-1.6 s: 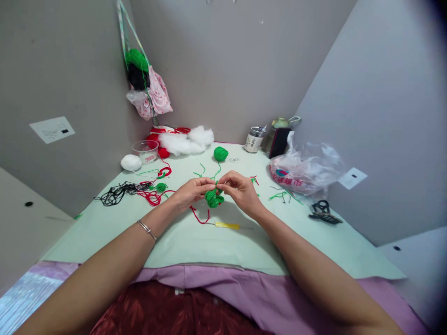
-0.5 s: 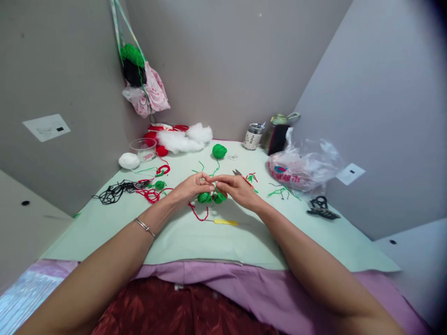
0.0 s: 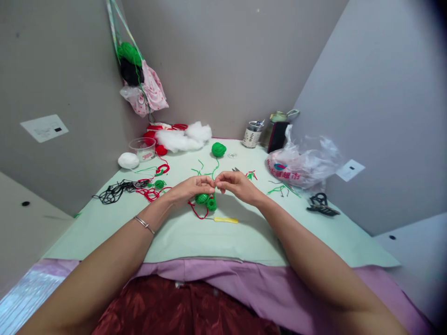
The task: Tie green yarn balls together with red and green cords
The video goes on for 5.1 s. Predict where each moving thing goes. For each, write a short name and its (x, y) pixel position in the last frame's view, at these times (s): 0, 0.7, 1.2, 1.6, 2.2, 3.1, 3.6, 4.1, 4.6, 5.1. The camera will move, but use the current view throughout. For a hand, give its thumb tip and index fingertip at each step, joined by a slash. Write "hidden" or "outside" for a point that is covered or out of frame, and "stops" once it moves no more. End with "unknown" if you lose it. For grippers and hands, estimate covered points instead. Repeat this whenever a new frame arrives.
bunch of green yarn balls with red trim: (207, 201) (210, 204) (206, 191) (203, 186) (203, 184) (204, 186) (206, 187) stops
left hand: (217, 191)/(215, 189) (218, 194)/(218, 196) (213, 186)/(212, 181) (210, 180)/(211, 176) (212, 182)/(212, 171) (211, 184)/(217, 175) (213, 185)/(217, 174) (212, 182)/(213, 175) (213, 182)/(212, 179) (215, 185)/(213, 182)
right hand: (217, 184)/(218, 186) (221, 175)/(220, 179) (227, 170)/(227, 167) (225, 172)/(222, 166) (227, 175)/(222, 166) (223, 178)/(218, 171) (221, 180)/(215, 170) (219, 176)/(217, 172) (215, 183)/(212, 185) (215, 176)/(214, 178)

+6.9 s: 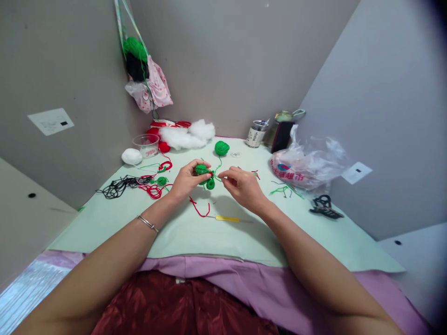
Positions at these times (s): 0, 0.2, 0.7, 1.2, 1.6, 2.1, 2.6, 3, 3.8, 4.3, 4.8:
bunch of green yarn balls with red trim: (205, 176) (207, 177) (208, 178) (212, 179) (213, 181) (214, 184) (214, 184) (213, 184) (213, 183) (210, 183) (213, 188)
left hand: (214, 176)/(210, 168) (213, 177)/(212, 171) (213, 180)/(214, 174) (218, 180)/(214, 174) (220, 184)/(216, 178) (221, 183)/(217, 177) (221, 183)/(218, 177) (220, 183)/(218, 176) (220, 183)/(219, 180) (217, 179)/(211, 180) (220, 186)/(215, 182)
right hand: (226, 179)/(218, 180) (226, 181)/(218, 181) (221, 182)/(216, 181) (222, 173)/(219, 178) (221, 177)/(222, 179) (221, 176)/(221, 179) (225, 168)/(228, 171) (230, 165)/(231, 168) (228, 167)/(228, 169) (223, 172)/(223, 174) (226, 168)/(227, 170)

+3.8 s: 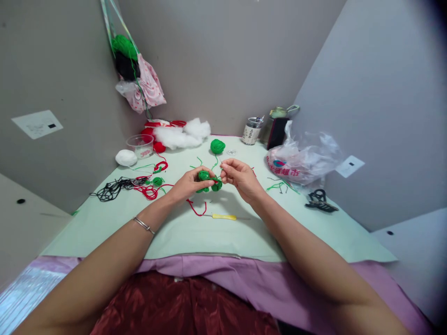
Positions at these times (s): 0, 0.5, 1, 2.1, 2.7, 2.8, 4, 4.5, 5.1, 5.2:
bunch of green yarn balls with red trim: (208, 181) (205, 182) (208, 186) (205, 179) (207, 180) (207, 180) (205, 194) stops
left hand: (216, 182)/(214, 178) (212, 177)/(207, 178) (216, 184)/(210, 181) (207, 170)/(205, 168) (209, 171)/(207, 170) (208, 170)/(207, 170) (217, 183)/(216, 185) (220, 186)/(218, 189) (216, 182)/(213, 187) (217, 183)/(213, 188)
right hand: (222, 165)/(223, 167) (217, 170)/(218, 172) (221, 166)/(222, 168) (214, 176)/(214, 179) (214, 176)/(213, 179) (214, 176)/(213, 178) (215, 175)/(215, 178) (223, 165)/(225, 170) (221, 170)/(219, 179) (217, 174)/(220, 184)

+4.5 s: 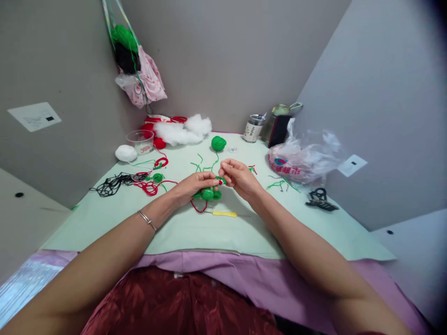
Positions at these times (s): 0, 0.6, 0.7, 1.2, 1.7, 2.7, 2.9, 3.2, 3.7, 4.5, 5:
bunch of green yarn balls with red trim: (210, 193) (206, 191) (207, 191) (197, 186) (194, 179) (198, 183) (198, 183) (200, 185) (200, 186) (205, 187) (211, 192)
small thread snips: hidden hidden (237, 165) (237, 165) (235, 164) (230, 156) (219, 167) (215, 173) (214, 172) (228, 163) (228, 167)
left hand: (221, 183)/(219, 186) (217, 179)/(213, 184) (218, 179)/(213, 185) (208, 169)/(205, 175) (204, 163)/(198, 170) (209, 167)/(208, 170) (209, 168)/(209, 171) (210, 172)/(210, 177) (211, 173)/(211, 176) (212, 177)/(212, 176) unknown
right hand: (224, 161)/(226, 167) (222, 167)/(220, 176) (218, 171)/(220, 181) (221, 173)/(222, 181) (235, 174)/(233, 178) (234, 158)/(229, 166) (224, 167)/(221, 175) (220, 171)/(219, 179) (219, 173)/(219, 179) (232, 166)/(232, 164) (230, 166)/(226, 167)

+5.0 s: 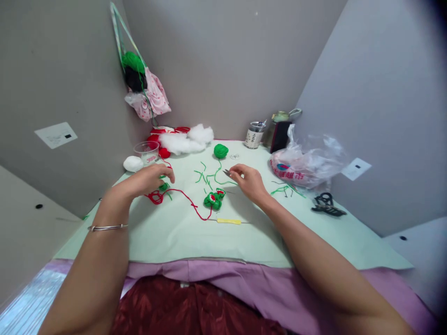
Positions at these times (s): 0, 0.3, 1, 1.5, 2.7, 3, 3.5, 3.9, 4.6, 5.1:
small green yarn ball with tail: (163, 186) (161, 182) (189, 186) (203, 193) (207, 191) hidden hidden hidden hidden hidden
right hand: (233, 173)/(229, 174) (233, 173)/(230, 175) (232, 189)/(230, 194) (228, 176)/(226, 174) (224, 172)/(225, 172) (223, 173)/(223, 174) (222, 178)/(216, 178) (222, 179)/(217, 180) (222, 181)/(219, 184) (222, 181)/(219, 185)

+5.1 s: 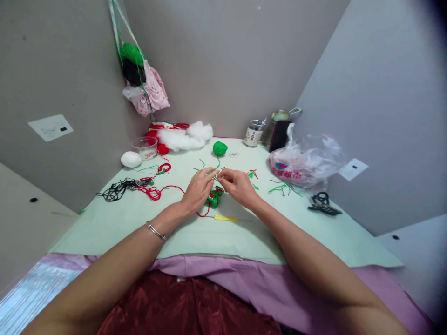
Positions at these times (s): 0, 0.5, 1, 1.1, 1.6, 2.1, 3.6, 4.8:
small green yarn ball with tail: hidden hidden hidden hidden (207, 188) (207, 187) (218, 183) (220, 185)
left hand: (213, 180)/(222, 173) (210, 182)/(220, 173) (210, 183)/(219, 176) (209, 183)/(219, 176) (208, 178)/(214, 176) (212, 175)/(212, 176) (217, 179)/(218, 176) (218, 189)/(218, 184)
right hand: (221, 179)/(218, 182) (221, 179)/(219, 182) (220, 179)/(220, 183) (219, 180)/(219, 184) (220, 178)/(219, 180) (219, 181)/(215, 183) (221, 171)/(222, 175) (234, 164)/(233, 157)

